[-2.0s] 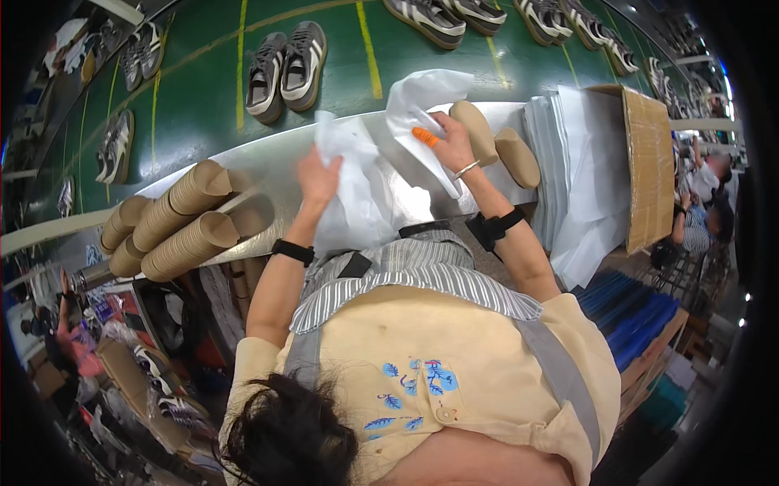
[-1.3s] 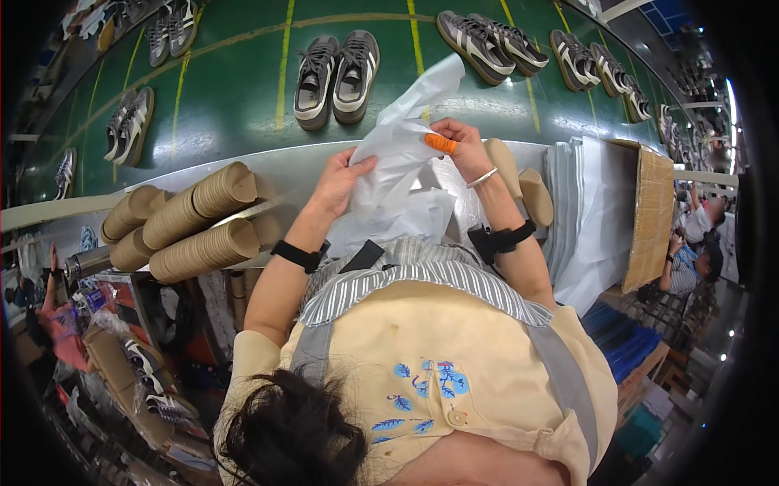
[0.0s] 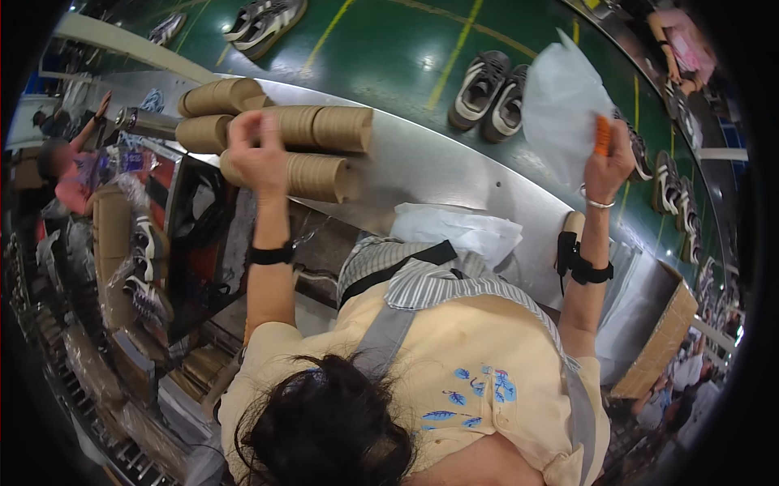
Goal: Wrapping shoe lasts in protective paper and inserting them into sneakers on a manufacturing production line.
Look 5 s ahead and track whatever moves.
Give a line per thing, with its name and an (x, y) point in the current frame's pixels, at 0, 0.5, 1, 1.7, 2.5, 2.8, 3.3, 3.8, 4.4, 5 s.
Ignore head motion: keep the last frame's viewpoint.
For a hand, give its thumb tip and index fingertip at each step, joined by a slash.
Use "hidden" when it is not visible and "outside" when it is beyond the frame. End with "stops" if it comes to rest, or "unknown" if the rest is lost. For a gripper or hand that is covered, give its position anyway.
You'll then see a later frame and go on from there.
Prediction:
white tissue paper sheet: (562, 112) (430, 124) (462, 143) (552, 175) (529, 134) (541, 127) (558, 66) (632, 138) (607, 174) (594, 149)
brown cardboard shoe form: hidden hidden hidden (492, 117) (500, 129) (539, 93) (581, 131) (609, 165) (607, 174) (594, 149)
grey sneaker with white stripes: (637, 152) (637, 152) (637, 152) (637, 152) (637, 152) (637, 152) (637, 152) (637, 152) (637, 152) (600, 120)
grey sneaker with white stripes: (635, 151) (635, 151) (635, 151) (635, 151) (635, 151) (635, 151) (635, 151) (635, 151) (635, 151) (612, 135)
left hand: (272, 114)/(265, 115) (285, 133)/(247, 117) (405, 205)/(413, 164) (497, 135)/(495, 121) (512, 145)/(515, 135) (533, 121)/(530, 107) (557, 149)/(569, 116) (600, 154)/(610, 158) (616, 177)/(615, 151) (594, 153)/(593, 132)
right hand: (601, 129)/(599, 120) (375, 190)/(378, 178) (409, 195)/(413, 192) (587, 126)/(584, 119) (526, 144)/(531, 139) (569, 137)/(567, 136) (565, 117)/(605, 81) (628, 143)/(675, 161) (624, 132)/(627, 138) (604, 150)/(613, 151)

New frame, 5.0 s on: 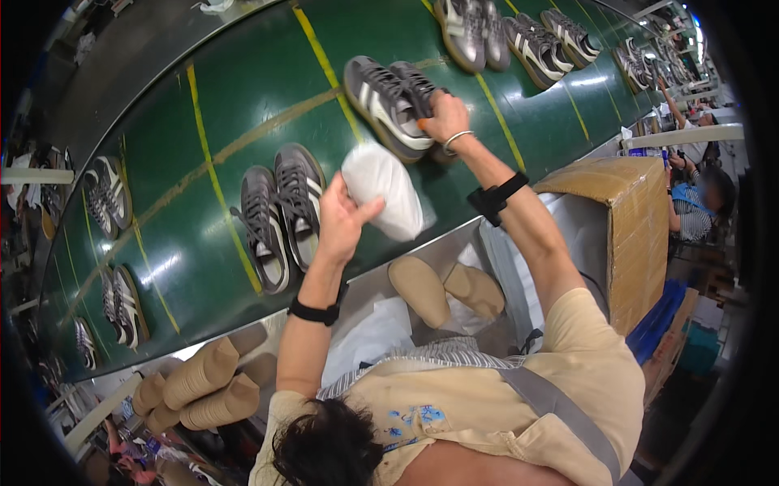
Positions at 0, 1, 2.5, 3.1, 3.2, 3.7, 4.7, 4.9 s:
white tissue paper sheet: (383, 191) (412, 136) hidden hidden hidden hidden hidden hidden
white tissue paper sheet: (369, 337) (369, 337) (369, 337) (322, 363) (325, 355) (311, 332) (316, 318) (379, 277)
grey sneaker with white stripes: (383, 109) (289, 132) stops
grey sneaker with white stripes: (420, 95) (398, 124) (287, 162) (326, 129) stops
left hand: (385, 200)/(369, 168) (405, 118)/(402, 101) (170, 256)/(155, 243) (214, 377)/(200, 365) (258, 378)/(238, 364) (289, 336)/(289, 332) (274, 311)/(273, 287) (341, 369)/(350, 355)
right hand: (423, 125)/(436, 111) (415, 149)/(430, 129) (284, 184)/(288, 151) (312, 351)/(306, 333) (319, 346)/(313, 335) (324, 319)/(334, 308) (317, 302)/(306, 292) (370, 238)/(358, 219)

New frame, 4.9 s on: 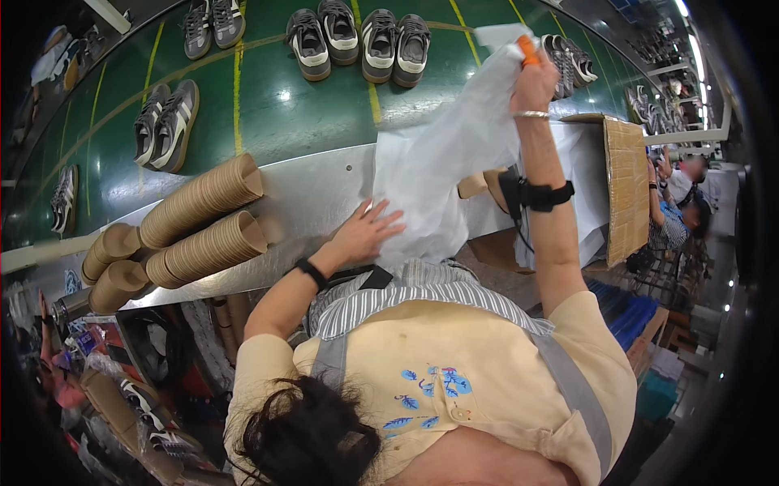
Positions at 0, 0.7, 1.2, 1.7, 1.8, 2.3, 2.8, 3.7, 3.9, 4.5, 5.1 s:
white tissue paper sheet: (469, 122) (312, 155) (338, 164) (338, 122) (367, 182) (317, 98) (362, 78) (400, 63) (416, 71) (406, 80) hidden
white tissue paper sheet: (414, 225) (356, 219) stops
brown cardboard shoe form: hidden (245, 182) (279, 168) (328, 164) (335, 154) (327, 137) (319, 119) stops
brown cardboard shoe form: hidden hidden hidden (279, 188) (266, 197) (254, 98) (309, 76) (416, 50) (434, 55) (412, 58) hidden
grey sneaker with white stripes: (379, 45) (379, 45) (379, 45) (379, 45) (379, 45) (379, 45) (379, 45) (379, 45) (379, 45) (387, 50) (394, 43)
left hand: (381, 248)/(398, 229) (234, 201)/(226, 165) (241, 205)/(223, 159) (298, 185)/(268, 143) (289, 189)/(268, 163) (286, 148)/(274, 127) (365, 224)/(383, 178) (416, 61)/(414, 46) (429, 50)/(433, 47) (403, 36)/(403, 27) (385, 36)/(383, 26)
right hand: (517, 43)/(512, 34) (255, 177)/(260, 180) (293, 145)/(294, 147) (345, 136)/(335, 136) (361, 121)/(350, 124) (298, 148)/(288, 133) (349, 63)/outside (418, 78)/(444, 50) (429, 86)/(451, 61) (416, 61)/(427, 50) (397, 41)/(405, 29)

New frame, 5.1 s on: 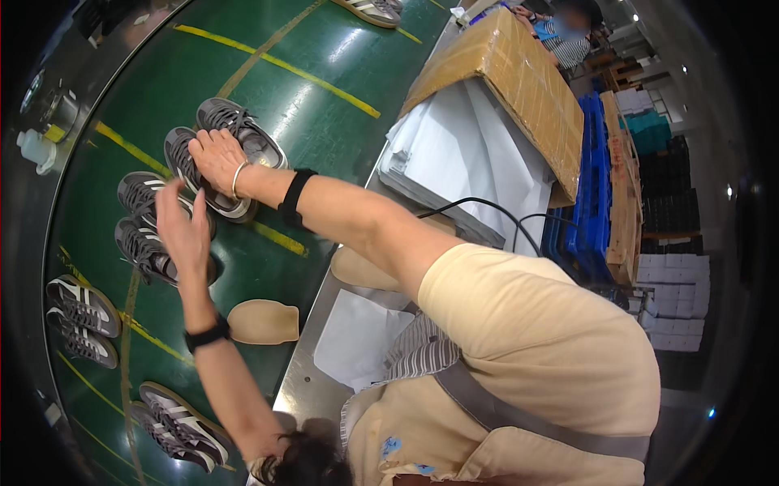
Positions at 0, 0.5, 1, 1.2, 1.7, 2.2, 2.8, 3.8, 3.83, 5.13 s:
white tissue paper sheet: hidden (470, 177) (470, 177) (456, 204) (462, 201) (481, 198) (478, 255) (398, 234) (376, 252) (239, 404)
loose white tissue sheets: hidden hidden hidden hidden hidden hidden hidden (364, 295) (354, 306) (355, 478)
brown cardboard shoe form: (263, 322) (252, 327) (252, 310) (249, 321) (426, 164) hidden hidden hidden hidden hidden
grey sneaker with white stripes: (207, 176) (252, 184) stops
left hand: (197, 200)/(184, 192) (264, 335)/(248, 335) (277, 315)/(255, 315) (273, 317)/(247, 315) (446, 195)/(430, 169) (447, 213)/(456, 204) (455, 165)/(404, 136) (364, 333)/(363, 327) (368, 343)/(367, 339) (284, 369)/(250, 330)
right hand: (207, 172)/(200, 154) (518, 181)/(543, 168) (443, 214)/(449, 179) (443, 188)/(447, 170) (433, 147)/(427, 134) (390, 209)/(373, 212) (430, 340)/(416, 363) (396, 247)/(382, 156) (370, 245)/(365, 168) (193, 385)/(146, 327)

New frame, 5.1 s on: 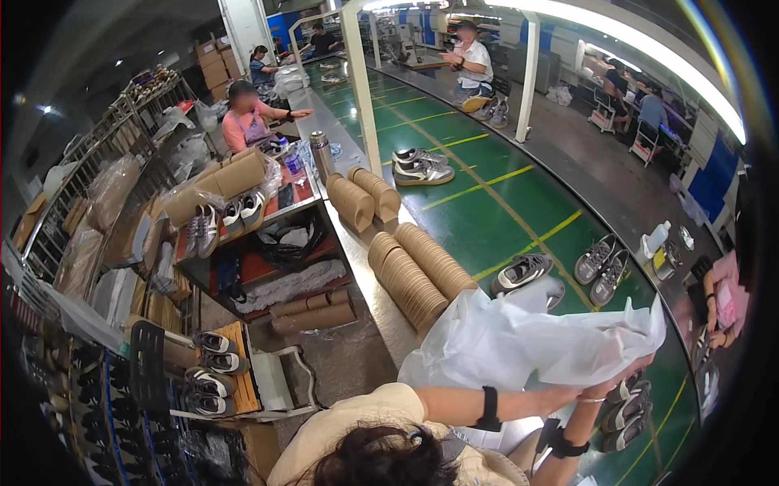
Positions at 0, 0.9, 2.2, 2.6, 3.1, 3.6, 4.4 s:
white tissue paper sheet: (584, 343) (583, 379) (593, 399) (596, 420) (619, 411) (623, 393) hidden
loose white tissue sheets: (469, 346) (483, 303) (464, 398) (481, 431) stops
grey sneaker with white stripes: (624, 363) (624, 363) (624, 363) (624, 363) (624, 363) (634, 372) (621, 379)
left hand: (592, 381)/(596, 374) (569, 405)/(580, 374) (434, 431)/(452, 426) (502, 413)/(514, 420) (624, 381)/(630, 373) (632, 382)/(637, 374) (610, 348)/(616, 337)
right hand: (619, 334)/(651, 338) (591, 365)/(614, 354) (574, 418)/(602, 419) (574, 440)/(600, 433) (615, 423)/(628, 421) (620, 392)/(632, 394) (611, 403)/(630, 405)

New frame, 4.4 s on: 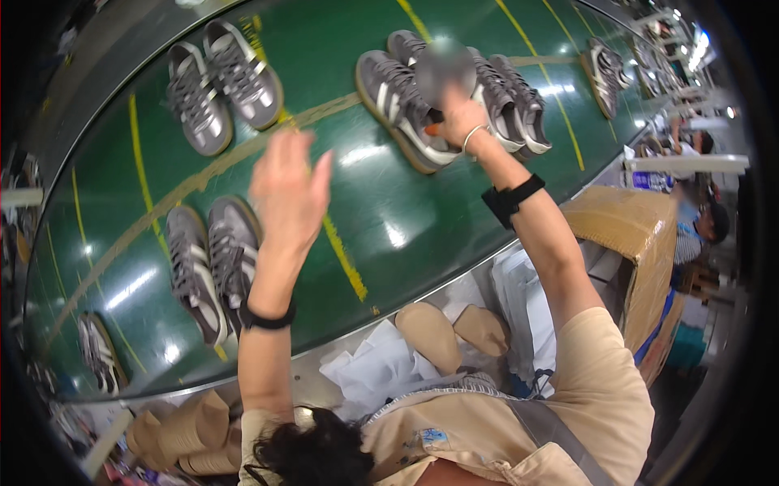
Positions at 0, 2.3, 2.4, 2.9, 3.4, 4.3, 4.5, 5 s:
white tissue paper sheet: hidden hidden hidden hidden hidden (351, 340) (357, 330) (400, 310)
brown cardboard shoe form: hidden hidden hidden (254, 427) (287, 458) (300, 388) (317, 416) (338, 392)
grey sneaker with white stripes: (402, 109) (210, 191) stops
right hand: (431, 127)/(456, 94) (294, 370)/(264, 382) (301, 395)/(280, 398) (265, 422)/(259, 415) (305, 443)/(299, 438) (370, 306)/(377, 301) (395, 286)/(397, 286) (467, 246)/(442, 240)

